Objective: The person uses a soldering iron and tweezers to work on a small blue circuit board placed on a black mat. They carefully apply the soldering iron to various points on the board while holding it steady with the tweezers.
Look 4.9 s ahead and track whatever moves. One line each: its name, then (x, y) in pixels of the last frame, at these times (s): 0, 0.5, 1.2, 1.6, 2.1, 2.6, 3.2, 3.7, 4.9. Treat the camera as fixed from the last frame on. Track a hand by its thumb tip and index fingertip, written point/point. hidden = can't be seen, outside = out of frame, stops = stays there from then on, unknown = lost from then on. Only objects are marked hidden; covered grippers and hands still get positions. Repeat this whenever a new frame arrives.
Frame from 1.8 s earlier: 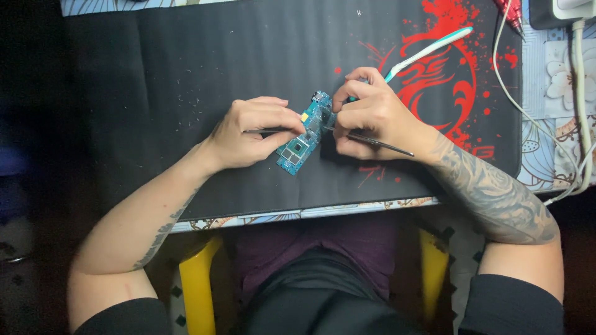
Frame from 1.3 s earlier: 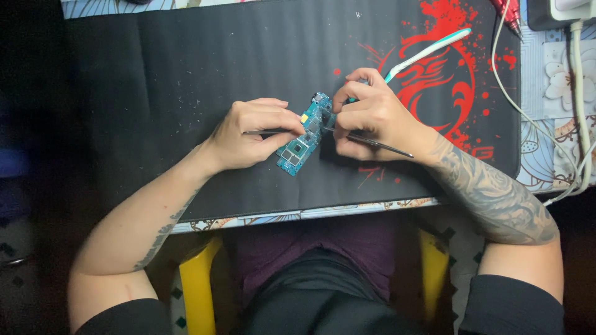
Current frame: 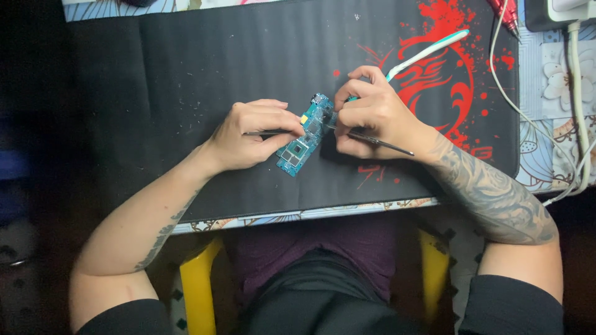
long metal tweezers with perforated grip: (372, 140) (371, 138) (373, 141) (372, 140) (371, 142) (384, 135) (378, 140) stops
right hand: (333, 133)/(346, 141) (337, 125)/(350, 137) (339, 128)/(356, 140) (340, 127)/(352, 140) (333, 133)/(346, 142) (344, 127)/(358, 135) (342, 130)/(357, 138) (338, 134)/(354, 139) (339, 128)/(350, 136)

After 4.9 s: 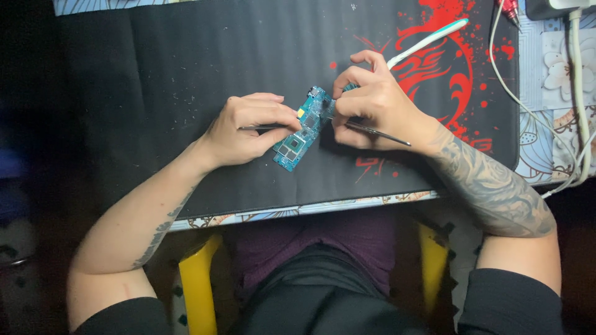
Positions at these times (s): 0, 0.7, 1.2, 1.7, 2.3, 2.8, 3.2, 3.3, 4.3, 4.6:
dark slim tweezers: (265, 128) (265, 128) (266, 127) (267, 129) (277, 119) (278, 119) (278, 118) (279, 114) (283, 101) (284, 99)
long metal tweezers with perforated grip: (371, 130) (371, 130) (370, 128) (390, 99) (390, 95) (385, 98) (386, 94) (386, 95) (383, 98) (380, 101)
left hand: (293, 128)/(298, 128) (293, 128)/(298, 128) (293, 128)/(298, 128) (297, 130)/(299, 129) (309, 115)/(308, 115) (304, 116)/(308, 118) (305, 116)/(308, 116) (307, 113)/(310, 114) (311, 101)/(311, 100) (309, 99)/(316, 101)
right hand: (335, 120)/(347, 129) (338, 116)/(350, 127) (337, 116)/(347, 124) (353, 96)/(357, 92) (348, 105)/(359, 102) (343, 105)/(356, 106) (343, 102)/(356, 103) (350, 106)/(359, 106) (330, 100)/(349, 102) (328, 97)/(344, 106)

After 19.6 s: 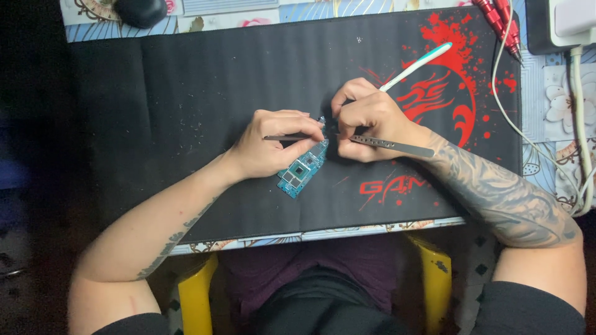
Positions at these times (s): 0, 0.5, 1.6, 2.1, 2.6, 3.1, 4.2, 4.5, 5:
dark slim tweezers: (291, 138) (290, 137) (290, 137) (290, 138) (290, 137) (291, 138) (276, 114) (273, 113) (276, 120)
long metal tweezers with perforated grip: (384, 143) (382, 144) (381, 145) (383, 142) (384, 143) (386, 142) (385, 122) (381, 127) (394, 115)
left hand: (312, 139)/(321, 142) (313, 138)/(322, 141) (314, 137)/(322, 140) (315, 140)/(323, 141) (314, 138)/(323, 141) (314, 139)/(322, 142) (309, 113)/(304, 111) (305, 109)/(302, 105) (306, 116)/(306, 116)
right hand: (336, 134)/(349, 144) (332, 133)/(347, 144) (333, 136)/(348, 146) (334, 137)/(348, 145) (334, 138)/(349, 145) (334, 139)/(353, 145) (344, 107)/(342, 107) (343, 111)/(340, 106) (359, 98)/(347, 95)

